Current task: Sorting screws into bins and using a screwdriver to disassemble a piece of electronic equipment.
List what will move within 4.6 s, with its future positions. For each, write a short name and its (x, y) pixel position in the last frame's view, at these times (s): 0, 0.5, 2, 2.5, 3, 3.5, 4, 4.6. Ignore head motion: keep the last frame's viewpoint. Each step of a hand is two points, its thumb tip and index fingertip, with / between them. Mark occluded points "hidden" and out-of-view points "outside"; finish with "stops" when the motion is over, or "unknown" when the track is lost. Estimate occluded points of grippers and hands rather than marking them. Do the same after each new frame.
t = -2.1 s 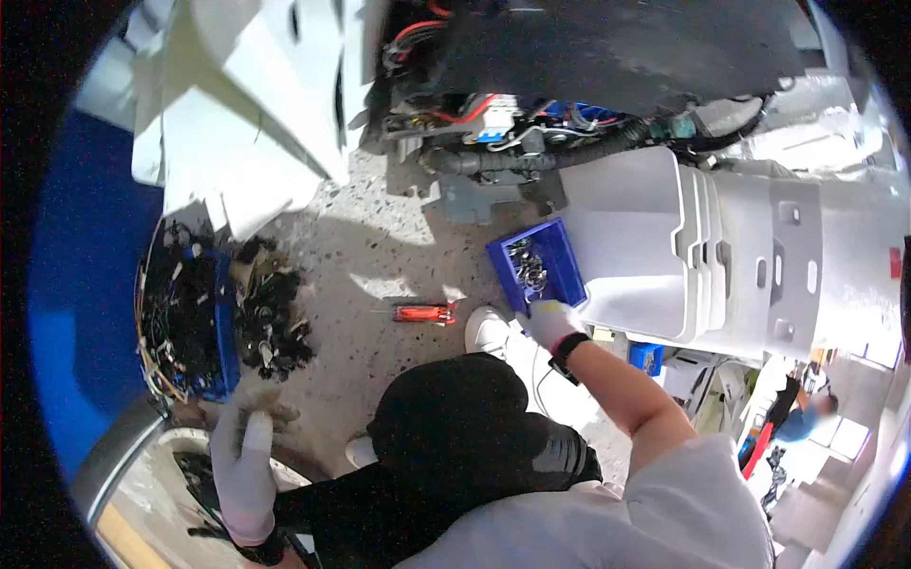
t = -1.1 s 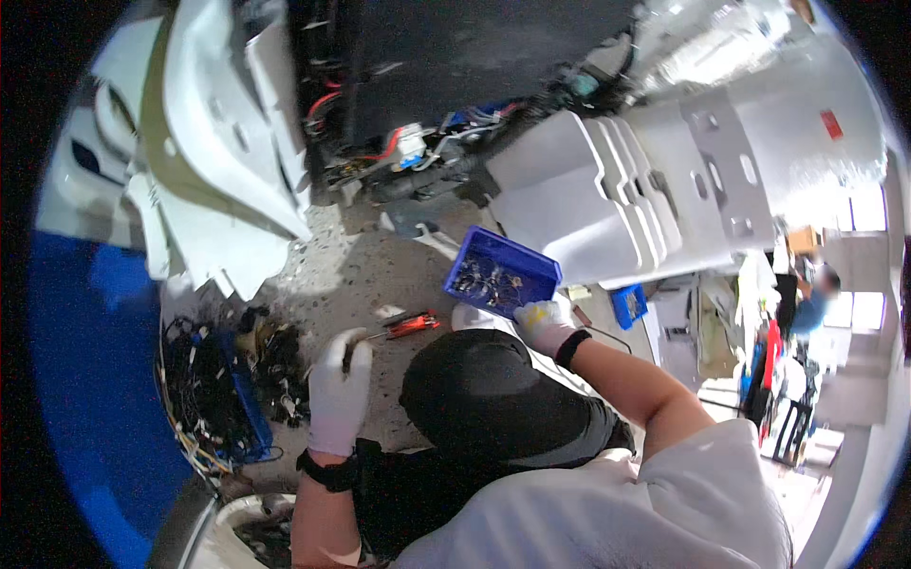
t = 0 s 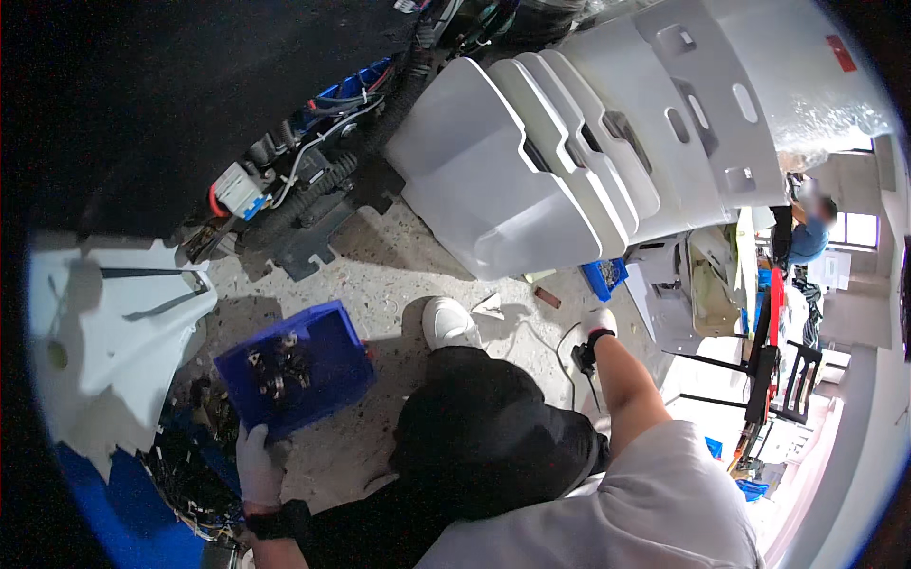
large dark blue plastic bin: (295, 370) (309, 383) (332, 436) (322, 438) stops
small blue bin of screws: (606, 275) (606, 275) (279, 367) (281, 359) stops
left hand: (263, 426)/(263, 404) (274, 449)/(269, 430) (309, 457)/(297, 436) (299, 454)/(289, 432) (284, 460)/(277, 462) (365, 480)/(364, 483) stops
right hand: (586, 310)/(588, 315) (597, 278)/(600, 280) (274, 379)/(291, 364) (295, 443)/(306, 449) (359, 438)/(369, 428) (401, 436)/(398, 422) (382, 410)/(384, 394) (297, 340)/(308, 325)

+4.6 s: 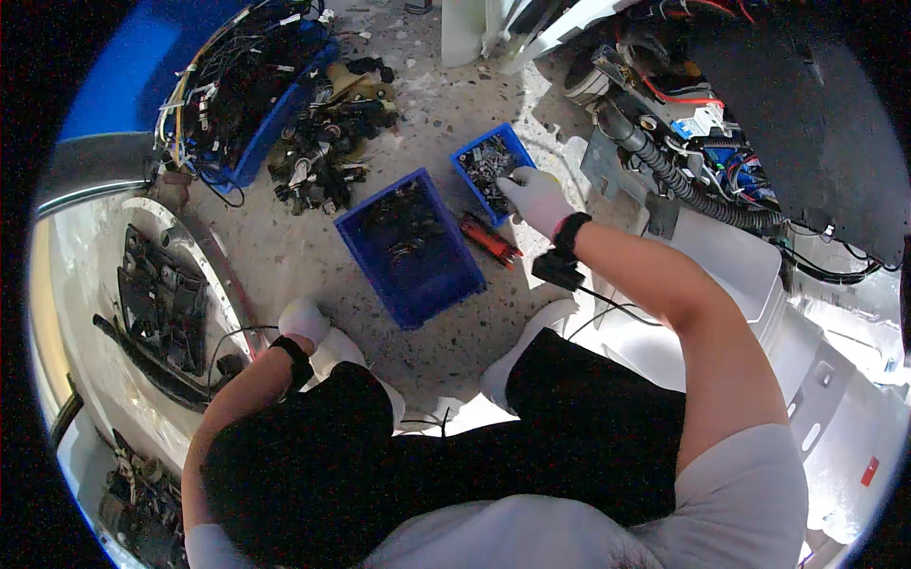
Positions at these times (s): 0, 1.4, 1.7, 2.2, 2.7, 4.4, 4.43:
left hand: (322, 320)/(315, 317) (315, 281)/(319, 284) (311, 282)/(308, 278) (309, 286)/(304, 279) (283, 236)/(290, 219) (145, 145)/(179, 75) (138, 146)/(177, 73)
right hand: (497, 182)/(507, 189) (429, 268)/(438, 255) (493, 304)/(500, 292) (523, 196)/(527, 182) (518, 173)/(516, 152) (514, 178)/(511, 169) (518, 178)/(513, 171)

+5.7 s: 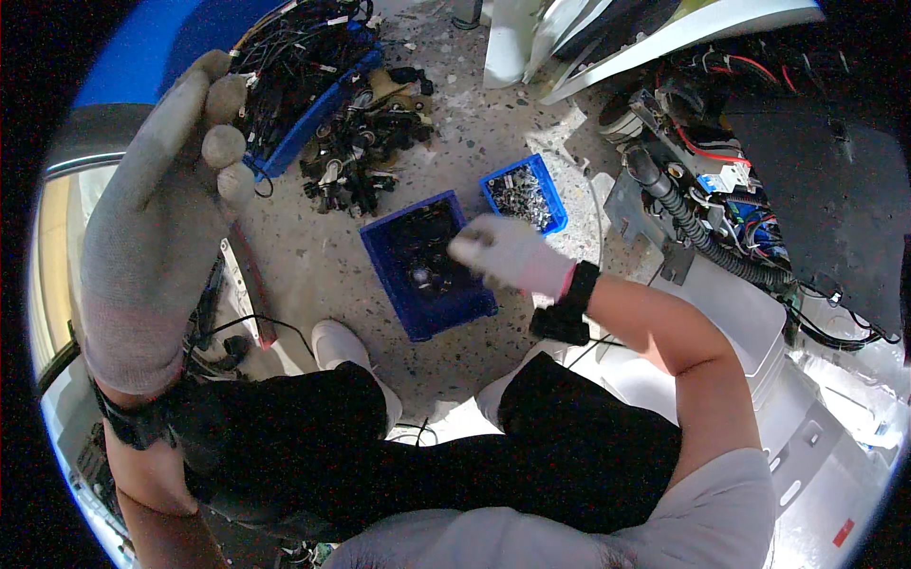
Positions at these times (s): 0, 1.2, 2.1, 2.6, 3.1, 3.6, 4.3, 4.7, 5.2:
small round metal fastener: hidden hidden hidden (526, 191) (467, 215) (435, 249) (464, 263) (437, 256) hidden
left hand: (184, 106)/(226, 69) (167, 132)/(219, 79) (180, 116)/(230, 76) (190, 116)/(243, 79) (382, 228)/(402, 228) (419, 249)/(409, 256) (451, 263)/(447, 277) (430, 252)/(422, 277) (446, 257)/(425, 281)
right hand: (461, 249)/(469, 247) (522, 211)/(534, 189) (534, 202)/(531, 185) (532, 197)/(523, 185) (472, 222)/(458, 214) (439, 257)/(429, 251) (470, 269)/(458, 245) (466, 280)/(457, 254) (453, 283)/(443, 246)

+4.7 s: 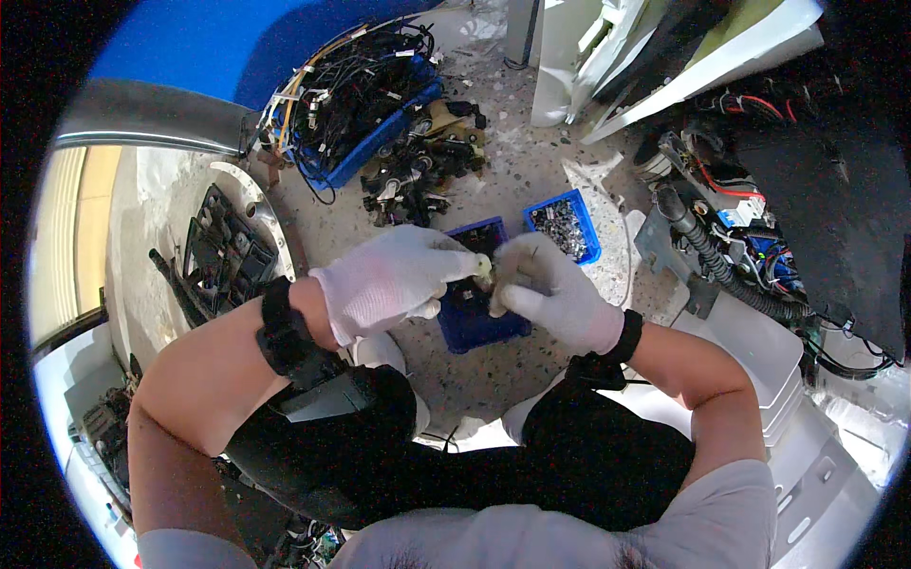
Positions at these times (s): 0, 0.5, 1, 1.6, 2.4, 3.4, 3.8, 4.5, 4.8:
small round metal fastener: (483, 265) hidden hidden hidden (467, 401) stops
left hand: (477, 261)/(467, 284) (489, 268)/(469, 290) (470, 205)/(502, 274) (496, 309)/(496, 302) (478, 227)/(489, 247) (481, 231)/(496, 250) (476, 230)/(488, 250) (477, 239)/(491, 255) (478, 238)/(487, 256)
right hand: (505, 289)/(499, 268) (494, 291)/(487, 260) (508, 407)/(504, 398) (507, 281)/(464, 315) (557, 246)/(557, 237) (552, 217)/(558, 200) (557, 243)/(554, 228) (558, 257)/(552, 250) (567, 243)/(563, 232)

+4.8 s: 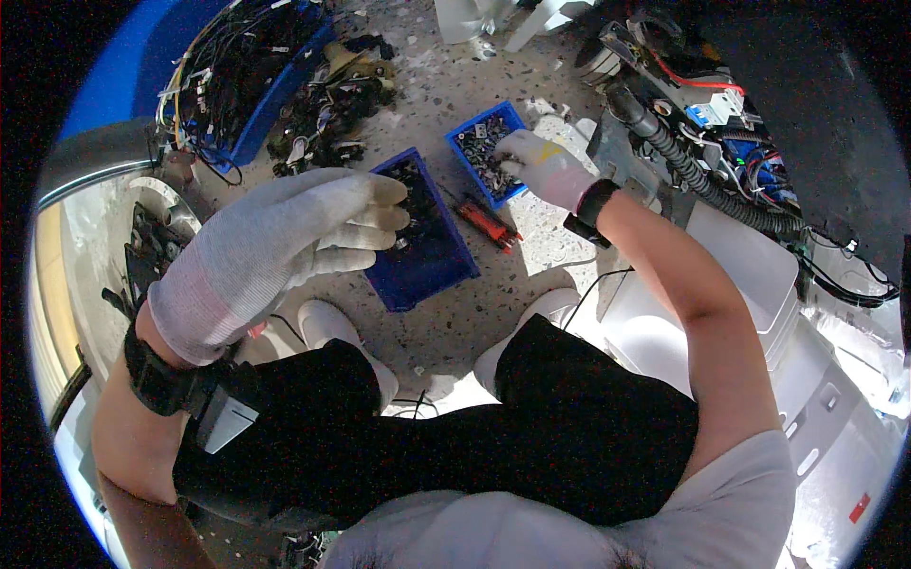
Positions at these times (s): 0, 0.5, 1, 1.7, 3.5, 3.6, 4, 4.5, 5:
left hand: (352, 177)/(386, 197) (353, 183)/(387, 198) (335, 152)/(381, 163) (351, 153)/(391, 168) (354, 154)/(394, 171) (354, 156)/(392, 173) (345, 152)/(390, 170) (354, 151)/(393, 173) (357, 145)/(396, 169)
right hand: (508, 166)/(502, 155) (501, 162)/(507, 156) (447, 213)/(450, 209) (518, 163)/(496, 153) (483, 162)/(487, 154) (488, 157)/(491, 150) (487, 143)/(491, 137) (490, 145)/(492, 142) (462, 168)/(465, 153)

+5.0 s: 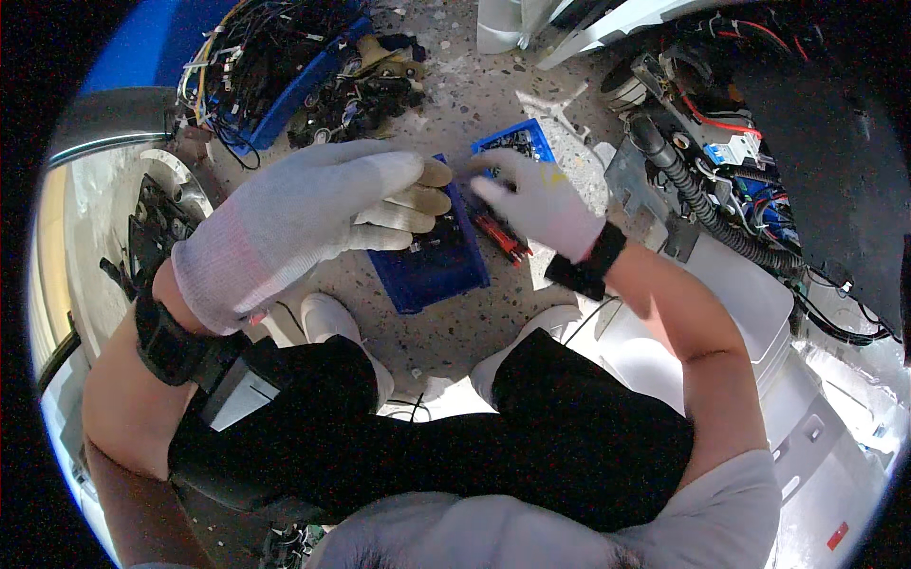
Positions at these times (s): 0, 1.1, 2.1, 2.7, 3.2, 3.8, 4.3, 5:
left hand: (407, 151)/(436, 178) (404, 168)/(435, 184) (301, 72)/(382, 73) (328, 82)/(398, 92) (327, 90)/(397, 95) (341, 91)/(410, 101) (332, 95)/(401, 102) (341, 96)/(405, 101)
right hand: (489, 180)/(491, 165) (525, 150)/(524, 148) (539, 141)/(539, 138) (546, 197)/(553, 196) (500, 196)/(509, 192) (527, 192)/(528, 177) (536, 155)/(539, 147) (535, 169)/(528, 155)

